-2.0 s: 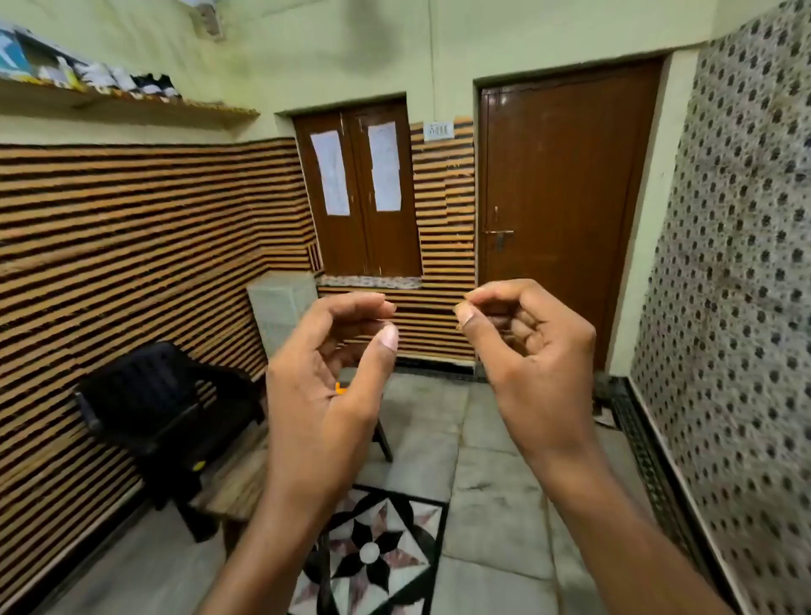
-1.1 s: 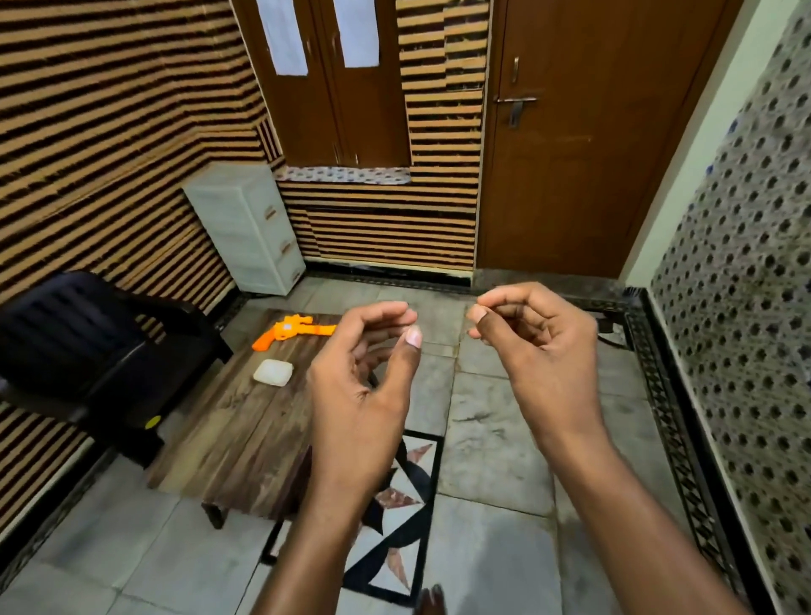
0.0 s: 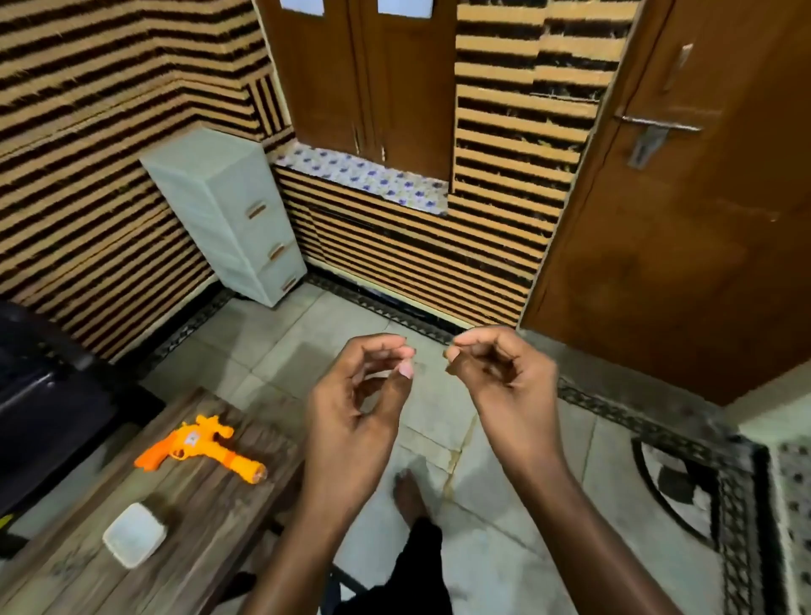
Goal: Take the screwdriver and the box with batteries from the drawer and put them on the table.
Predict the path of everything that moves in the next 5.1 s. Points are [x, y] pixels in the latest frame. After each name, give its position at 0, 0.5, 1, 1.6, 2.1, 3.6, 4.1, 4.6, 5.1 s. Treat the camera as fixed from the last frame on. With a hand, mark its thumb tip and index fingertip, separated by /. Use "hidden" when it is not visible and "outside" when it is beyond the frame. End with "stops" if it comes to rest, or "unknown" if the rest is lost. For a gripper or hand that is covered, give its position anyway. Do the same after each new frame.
ribbed grey drawer flap with brown handle: [252, 204] [252, 204] [252, 204] [252, 204] [252, 204] [237, 167] stops
left hand: [406, 364]/[408, 348] [317, 148]/[317, 141] [265, 100]/[264, 95] [215, 145]/[202, 140] [214, 179]/[204, 168] [209, 176]/[208, 170] [241, 182]/[239, 181] unknown
right hand: [452, 356]/[451, 343] [353, 150]/[351, 141] [288, 93]/[286, 86] [242, 160]/[245, 160] [254, 209]/[253, 205] [245, 162]/[242, 160] [266, 191]/[270, 188] unknown

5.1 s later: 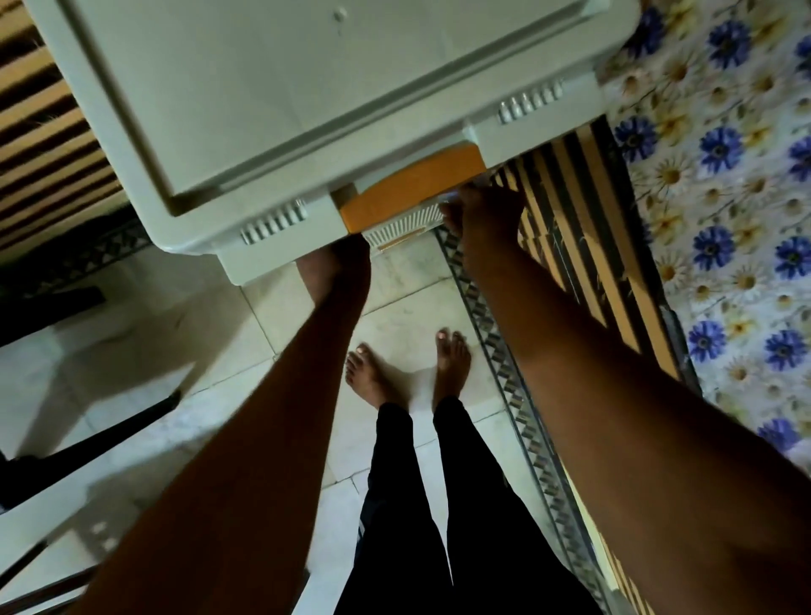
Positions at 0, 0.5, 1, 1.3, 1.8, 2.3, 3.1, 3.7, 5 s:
yellow screwdriver: hidden [404, 329] [209, 8] outside outside [225, 3] [225, 3] [225, 3] outside
blue-lidded battery box: hidden [551, 301] outside outside outside stops
ribbed grey drawer flap with brown handle: [412, 185] [412, 185] [412, 185] [412, 185] [412, 185] [398, 195] [456, 280] [404, 200] [401, 201]
right hand: [455, 176]/[459, 179] [565, 340]/[553, 373] [512, 51]/[523, 95] outside outside/[462, 28] [440, 254]/[418, 165] [522, 397]/[508, 379] [383, 233]/[406, 212] outside

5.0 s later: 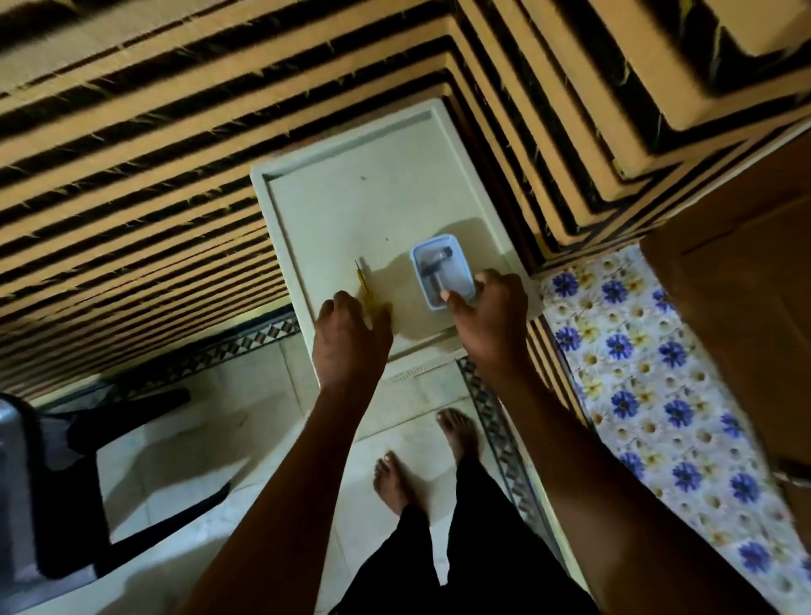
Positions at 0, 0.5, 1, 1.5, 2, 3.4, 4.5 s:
yellow screwdriver: [367, 294] [357, 336] outside outside outside outside outside
blue-lidded battery box: [442, 271] [413, 294] outside outside outside outside outside
left hand: [384, 305]/[358, 312] [364, 340]/[365, 352] outside outside outside outside outside
right hand: [446, 291]/[473, 280] [428, 302]/[451, 306] outside outside outside outside outside

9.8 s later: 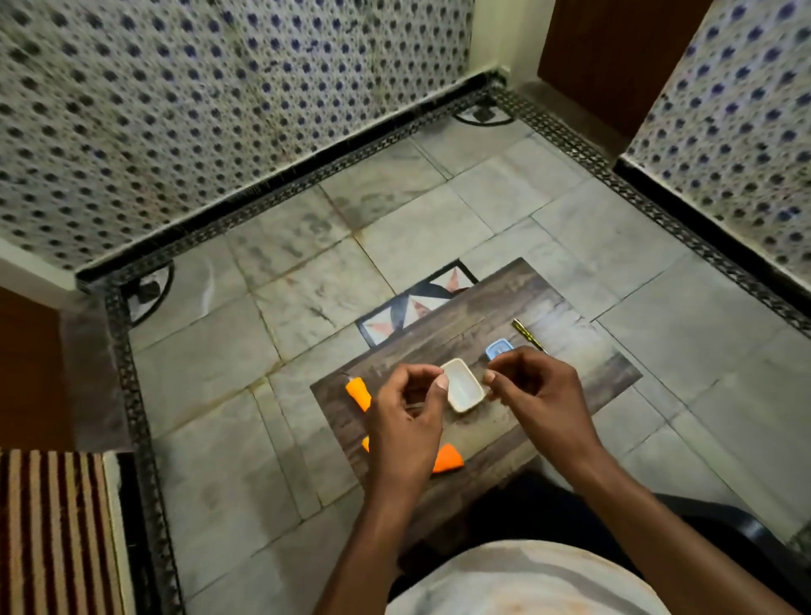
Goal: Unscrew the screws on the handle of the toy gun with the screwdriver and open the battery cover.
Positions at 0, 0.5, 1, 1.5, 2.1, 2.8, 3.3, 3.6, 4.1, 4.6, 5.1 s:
yellow screwdriver: [527, 335] [527, 335] [527, 335] [527, 335] [525, 334] [523, 332] [529, 337] [516, 368] [443, 430] [437, 425] [441, 415]
orange toy gun: [370, 416] [370, 416] [370, 416] [370, 416] [370, 416] [370, 416] [370, 416] [370, 416] [392, 448] [390, 447] [393, 438]
left hand: [440, 378]/[444, 377] [460, 349]/[461, 345] [455, 353]/[451, 348] [454, 358]/[451, 355] [507, 423]/[507, 421] [528, 439]/[511, 419] [526, 441]/[509, 423] [479, 457]/[469, 452] [431, 462]/[402, 489] [433, 451]/[401, 481] [436, 446]/[413, 459]
right hand: [486, 374]/[489, 372] [504, 320]/[505, 318] [474, 340]/[474, 338] [469, 346]/[470, 346] [534, 401]/[535, 401] [535, 352]/[536, 343] [548, 350]/[548, 349] [541, 393]/[532, 390] [463, 449]/[460, 444] [451, 442]/[448, 439] [455, 437]/[449, 415]

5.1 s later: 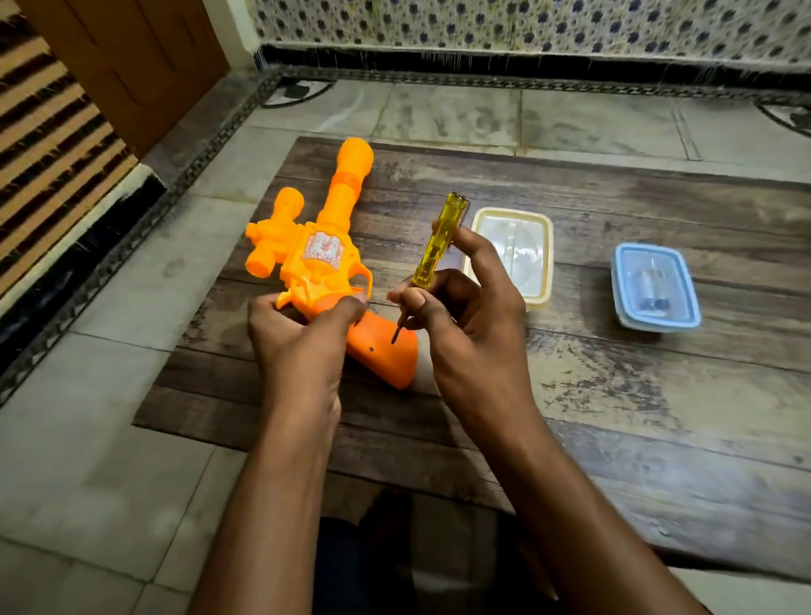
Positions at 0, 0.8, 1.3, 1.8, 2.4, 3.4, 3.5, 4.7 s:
yellow screwdriver: [431, 262] [415, 278] [400, 294] [386, 304] [396, 313] [383, 313] [388, 310] [385, 300]
left hand: [369, 292]/[315, 286] [375, 302]/[334, 286] [374, 300]/[331, 286] [374, 309]/[342, 293] [382, 301]/[340, 291] [376, 304]/[341, 294] [376, 292]/[336, 292] [376, 300]/[342, 291]
right hand: [415, 290]/[442, 229] [398, 312]/[421, 258] [399, 327]/[394, 233] [398, 312]/[380, 257] [416, 300]/[394, 262] [375, 310]/[363, 270] [383, 302]/[372, 265] [387, 295]/[372, 253]

